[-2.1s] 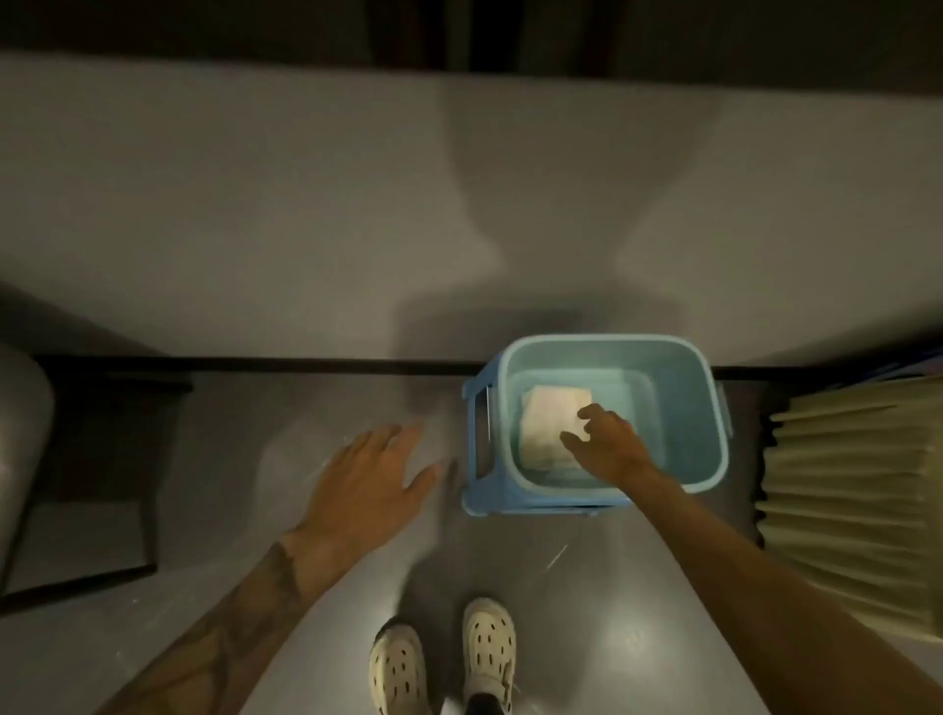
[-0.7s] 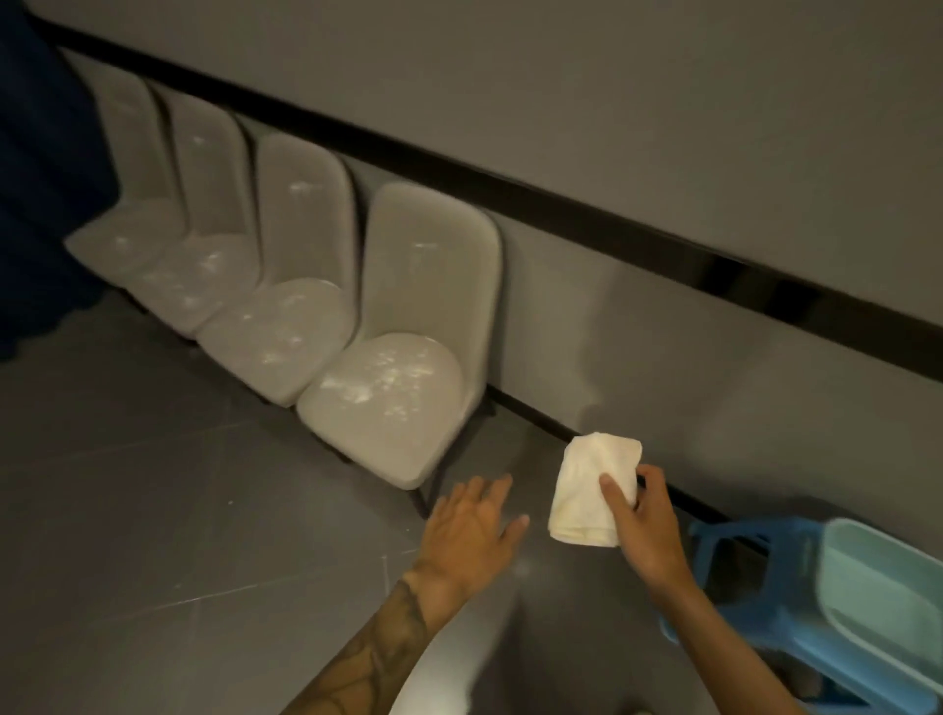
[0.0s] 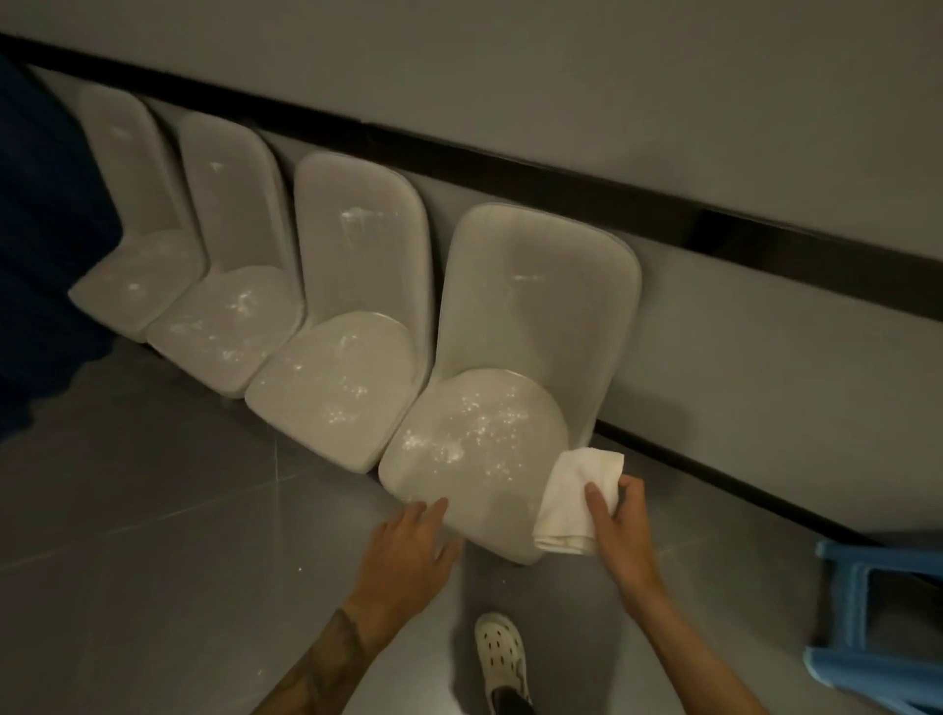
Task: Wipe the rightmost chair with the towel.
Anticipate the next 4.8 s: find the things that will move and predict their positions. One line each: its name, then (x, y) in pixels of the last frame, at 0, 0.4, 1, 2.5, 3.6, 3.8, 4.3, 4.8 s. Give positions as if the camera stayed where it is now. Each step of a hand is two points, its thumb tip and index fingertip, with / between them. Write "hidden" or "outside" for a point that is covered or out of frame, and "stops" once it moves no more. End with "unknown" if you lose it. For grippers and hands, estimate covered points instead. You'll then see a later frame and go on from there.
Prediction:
white folded towel: (576, 501) (526, 464) (510, 455) (512, 489) (545, 457) (522, 457) (540, 446) (544, 442)
left hand: (456, 534)/(441, 493) (409, 465)/(408, 435) (394, 458)/(401, 448) (415, 447)/(417, 436) (412, 446)/(415, 436) (412, 448)/(415, 438) (414, 447)/(418, 431) (418, 418)/(425, 398)
right hand: (590, 488)/(603, 481) (539, 451)/(556, 450) (519, 449)/(531, 451) (502, 485)/(522, 465) (535, 446)/(556, 435) (512, 453)/(530, 435) (528, 443)/(547, 426) (533, 435)/(553, 422)

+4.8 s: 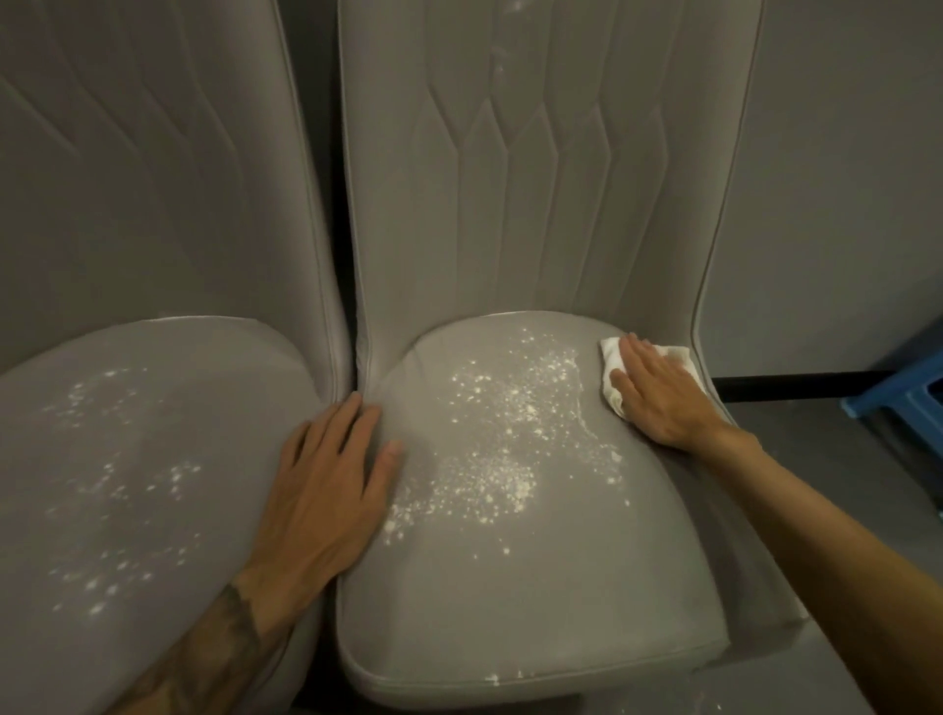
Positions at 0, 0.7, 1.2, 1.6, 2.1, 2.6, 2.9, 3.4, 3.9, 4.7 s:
white folded towel: (644, 376) (578, 375) (595, 365) (556, 354) (567, 345) (546, 358) (463, 394) (469, 401) (529, 422) (558, 477)
left hand: (391, 445)/(373, 410) (388, 448)/(374, 410) (384, 449)/(374, 412) (386, 449)/(377, 411) (381, 446)/(375, 410) stops
right hand: (619, 374)/(628, 341) (553, 377)/(557, 342) (572, 364)/(574, 338) (531, 353)/(535, 331) (548, 343)/(548, 327) (528, 358)/(525, 329) (445, 399)/(440, 362) (454, 405)/(442, 368) (520, 429)/(501, 389) (546, 486)/(525, 435)

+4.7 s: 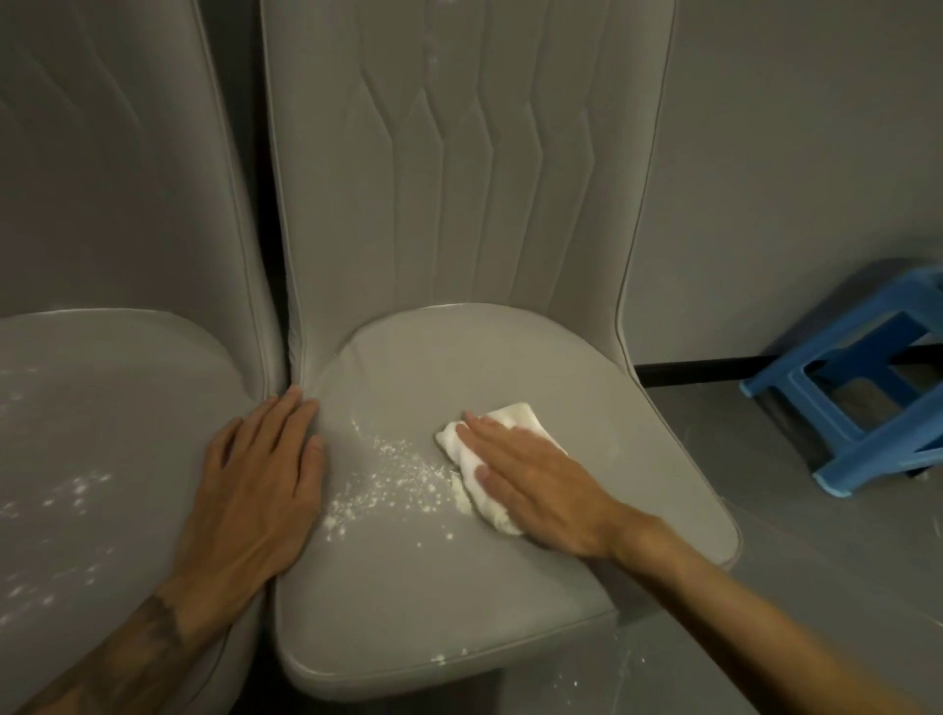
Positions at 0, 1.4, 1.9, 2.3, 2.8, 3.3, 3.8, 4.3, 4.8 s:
white folded towel: (498, 463) (465, 489) (463, 449) (453, 425) (388, 409) (340, 492) (339, 614) (362, 664) (444, 548)
left hand: (313, 446)/(309, 411) (309, 443)/(309, 410) (301, 439)/(307, 415) (278, 447)/(281, 430) (266, 455)/(279, 429) (263, 469)/(276, 435) (252, 468)/(276, 432) (253, 468)/(275, 433) (258, 462)/(278, 431)
right hand: (486, 472)/(466, 424) (458, 489)/(434, 445) (444, 452)/(432, 406) (433, 417)/(420, 386) (370, 404)/(349, 381) (317, 504)/(279, 474) (314, 638)/(268, 589) (343, 705)/(289, 662) (428, 561)/(402, 505)

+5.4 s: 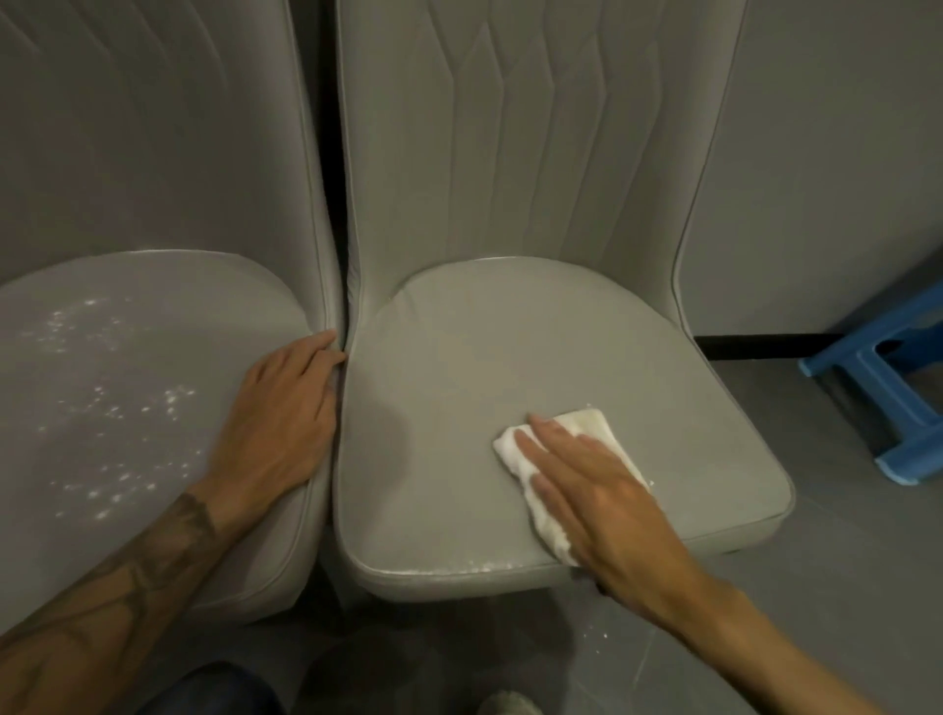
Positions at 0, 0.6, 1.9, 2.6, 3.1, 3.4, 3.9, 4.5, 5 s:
white folded towel: (569, 479) (700, 464) (574, 515) (512, 523) (432, 524) (394, 530) (518, 531) (716, 497) (641, 351)
right hand: (537, 479)/(516, 428) (668, 454)/(660, 407) (566, 544)/(542, 474) (488, 559)/(467, 487) (401, 557)/(388, 486) (365, 571)/(347, 501) (500, 569)/(482, 498) (699, 513)/(678, 451) (617, 332)/(611, 334)

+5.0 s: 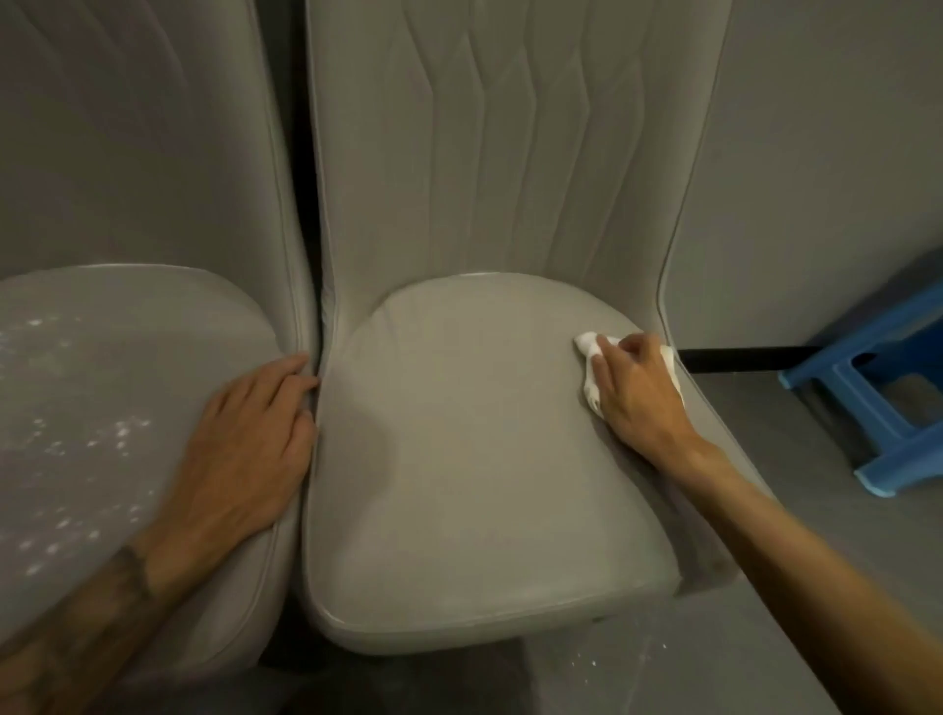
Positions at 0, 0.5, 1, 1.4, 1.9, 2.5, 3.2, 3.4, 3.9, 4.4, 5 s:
white folded towel: (626, 373) (549, 302) (524, 295) (464, 291) (464, 289) (450, 289) (401, 332) (411, 320) (532, 294) (384, 327) (448, 323)
left hand: (302, 415)/(310, 389) (304, 413)/(314, 392) (334, 354)/(321, 316) (337, 355)/(333, 314) (332, 353)/(333, 315) (329, 354)/(334, 315) stops
right hand: (602, 354)/(595, 354) (527, 288)/(532, 292) (500, 292)/(503, 284) (446, 296)/(441, 291) (436, 277)/(428, 274) (446, 278)/(443, 287) (382, 325)/(373, 325) (379, 314)/(382, 320) (524, 282)/(509, 283) (368, 339)/(357, 326) (445, 304)/(442, 304)

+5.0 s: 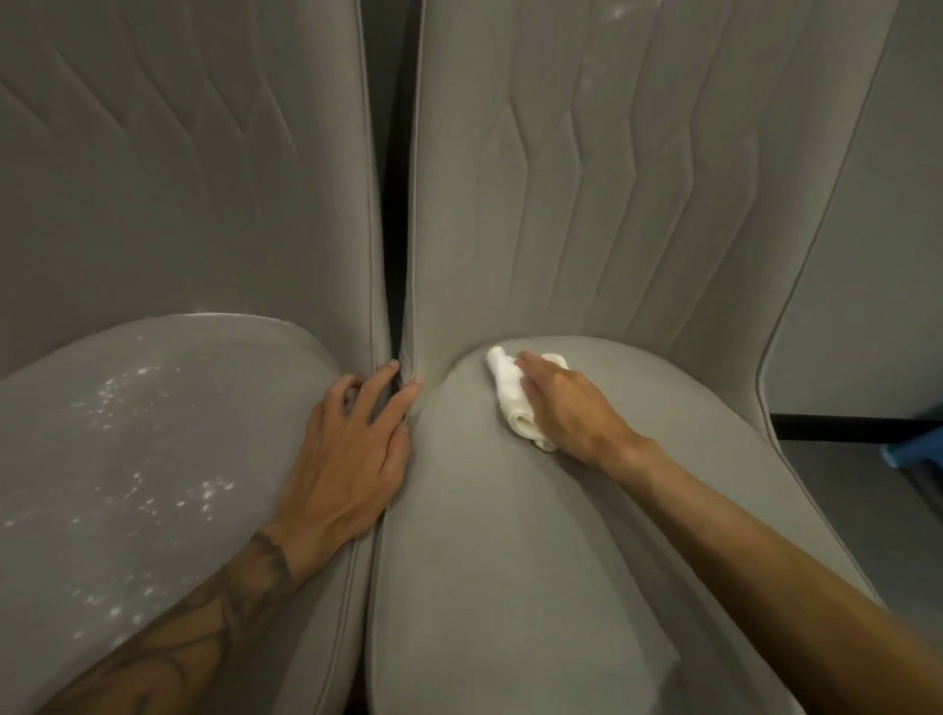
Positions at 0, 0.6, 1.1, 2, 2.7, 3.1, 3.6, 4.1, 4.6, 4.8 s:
white folded towel: (525, 395) (506, 390) (629, 148) (645, 14) outside outside (600, 15) (656, 47) (648, 144) (713, 8)
left hand: (397, 426)/(408, 383) (421, 323)/(420, 279) (483, 80)/outside (487, 53)/outside stops
right hand: (524, 378)/(518, 373) (500, 382)/(480, 354) (638, 163)/(663, 111) (638, 49)/(665, 10) (643, 10)/(650, 19) outside (593, 37)/(609, 29) (657, 55)/(672, 46) (647, 157)/(657, 138) (719, 13)/(734, 11)

